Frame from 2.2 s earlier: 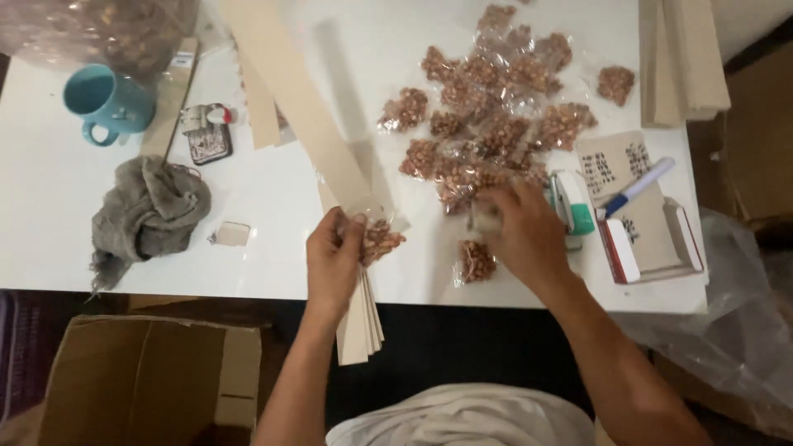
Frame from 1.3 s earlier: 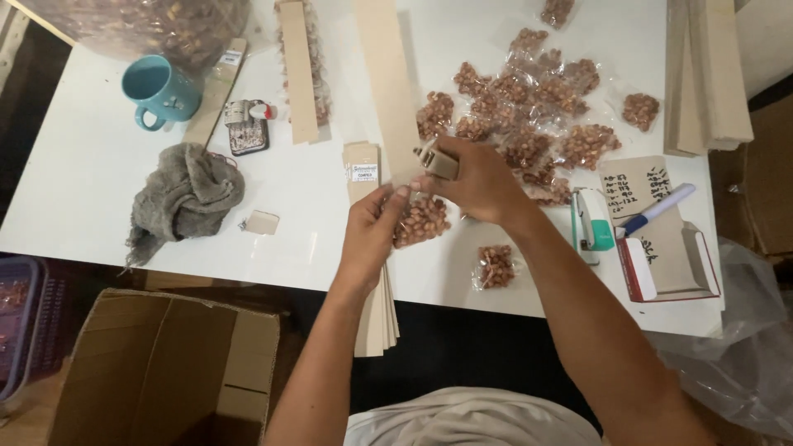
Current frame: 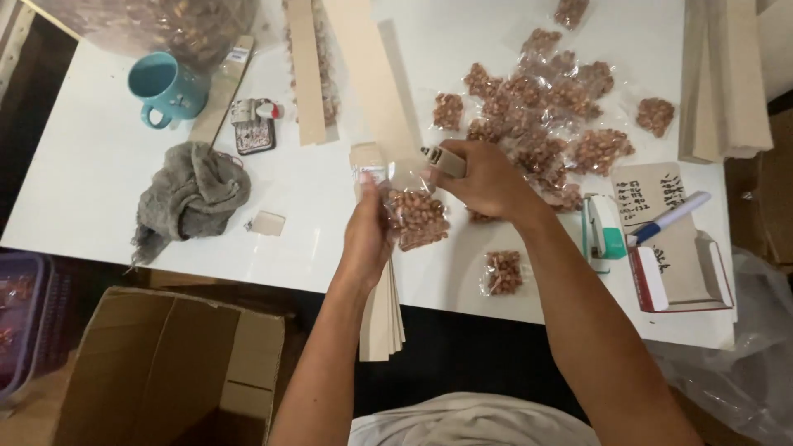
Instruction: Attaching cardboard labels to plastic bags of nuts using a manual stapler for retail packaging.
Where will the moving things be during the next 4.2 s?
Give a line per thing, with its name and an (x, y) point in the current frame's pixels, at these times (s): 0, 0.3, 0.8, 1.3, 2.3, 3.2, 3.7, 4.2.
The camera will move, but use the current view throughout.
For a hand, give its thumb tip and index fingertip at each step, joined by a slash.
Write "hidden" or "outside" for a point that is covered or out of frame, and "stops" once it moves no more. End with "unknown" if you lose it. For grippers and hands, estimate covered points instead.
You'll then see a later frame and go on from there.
beige stapler: (446, 161) (443, 121) (458, 190) (417, 255) (455, 147) (460, 176) (454, 147) (442, 204)
labelled cardboard strip: (369, 81) (389, 87) (345, 120) (370, 98) (435, 107) (422, 129) (424, 134) (341, 162)
small bag of nuts: (421, 228) (419, 221) (406, 238) hidden hidden (445, 260) (442, 257) (417, 271)
small bag of nuts: (414, 208) (418, 208) (400, 220) hidden hidden hidden hidden hidden
small bag of nuts: hidden hidden (463, 155) (406, 212) (440, 227) hidden hidden hidden
small bag of nuts: hidden hidden hidden (457, 185) hidden (433, 223) (439, 230) (394, 234)
left hand: (375, 171)/(402, 175) (397, 185)/(413, 205) (376, 193)/(377, 190) (393, 186)/(408, 198) (438, 203)/(444, 212) (411, 191)/(426, 195) (432, 208)/(438, 233) (364, 201)/(357, 200)
right hand: (429, 173)/(435, 171) (409, 115)/(409, 132) (470, 189)/(460, 166) (404, 228)/(410, 226) (462, 117)/(437, 151) (440, 197)/(454, 183) (453, 117)/(444, 127) (435, 189)/(442, 188)

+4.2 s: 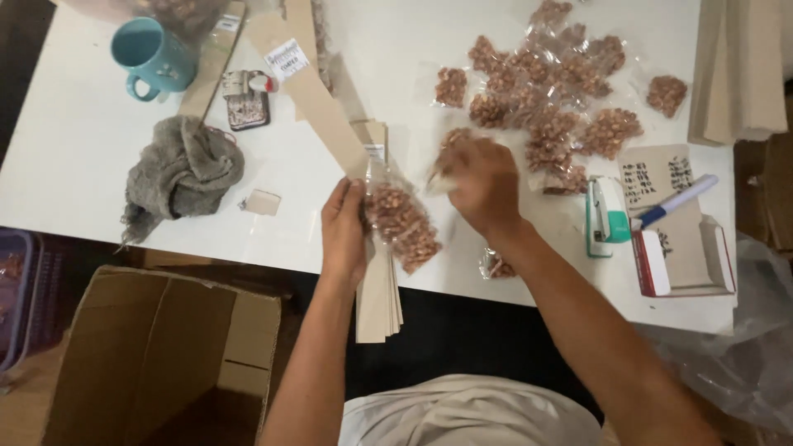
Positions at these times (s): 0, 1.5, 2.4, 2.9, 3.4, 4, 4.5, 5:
beige stapler: (442, 181) (441, 137) (424, 108) (433, 120) (454, 95) (505, 124) (438, 223) (475, 99)
labelled cardboard strip: (337, 134) (400, 120) (367, 137) (395, 129) (421, 142) (402, 165) (416, 149) (438, 159)
small bag of nuts: (416, 249) (430, 249) (428, 251) (433, 255) (446, 256) (454, 276) (458, 274) (465, 275)
small bag of nuts: (456, 149) (415, 194) (397, 189) hidden hidden hidden hidden hidden
small bag of nuts: (451, 87) (451, 87) (448, 77) (414, 178) (439, 193) (421, 189) hidden hidden
small bag of nuts: hidden hidden hidden hidden (509, 104) (483, 108) (414, 182) (449, 185)
left hand: (362, 176)/(354, 175) (380, 151)/(398, 159) (373, 172)/(376, 168) (368, 144)/(400, 149) (418, 175)/(419, 188) (391, 162)/(384, 157) (388, 144)/(412, 149) (417, 161)/(422, 192)
right hand: (435, 165)/(443, 164) (422, 161)/(435, 143) (436, 117)/(439, 99) (418, 134)/(422, 130) (448, 59)/(426, 116) (496, 138)/(508, 120) (432, 180)/(435, 181) (474, 69)/(441, 91)

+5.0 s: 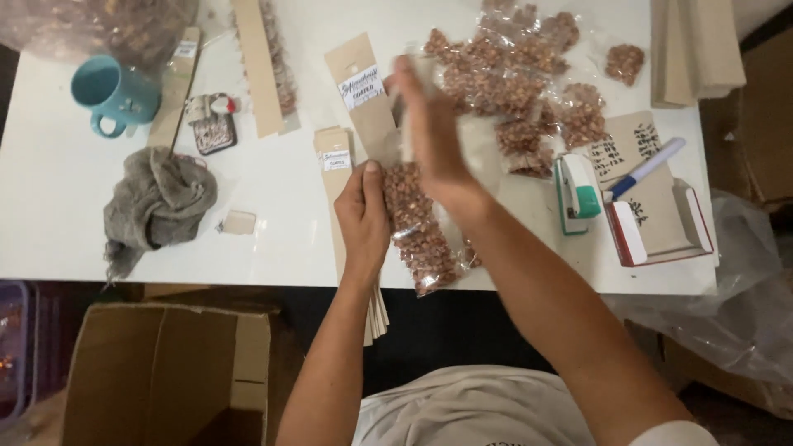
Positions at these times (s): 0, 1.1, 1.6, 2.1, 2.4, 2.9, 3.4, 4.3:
beige stapler: (414, 99) (416, 105) (431, 82) (503, 75) (417, 95) (412, 69) (589, 136) (538, 1)
labelled cardboard strip: (392, 161) (395, 161) (422, 177) (397, 177) (405, 176) (420, 186) (312, 3) (309, 23)
small bag of nuts: (434, 273) (446, 274) (454, 275) (453, 282) (449, 284) (453, 282) hidden hidden
small bag of nuts: hidden (396, 173) (427, 187) (393, 172) hidden hidden hidden hidden
small bag of nuts: (461, 92) (461, 92) (461, 92) (420, 112) (392, 158) (415, 180) hidden hidden
left hand: (371, 166)/(381, 196) (349, 148)/(379, 155) (410, 163)/(408, 179) (362, 141)/(356, 133) (351, 133)/(391, 135) (406, 156)/(415, 145) (305, 26)/(292, 58) (405, 223)/(404, 197)
right hand: (404, 70)/(382, 95) (395, 123)/(423, 129) (420, 45)/(417, 107) (462, 83)/(470, 94) (400, 110)/(417, 117) (400, 33)/(397, 83) (584, 101)/(554, 132) (532, 17)/(532, 7)

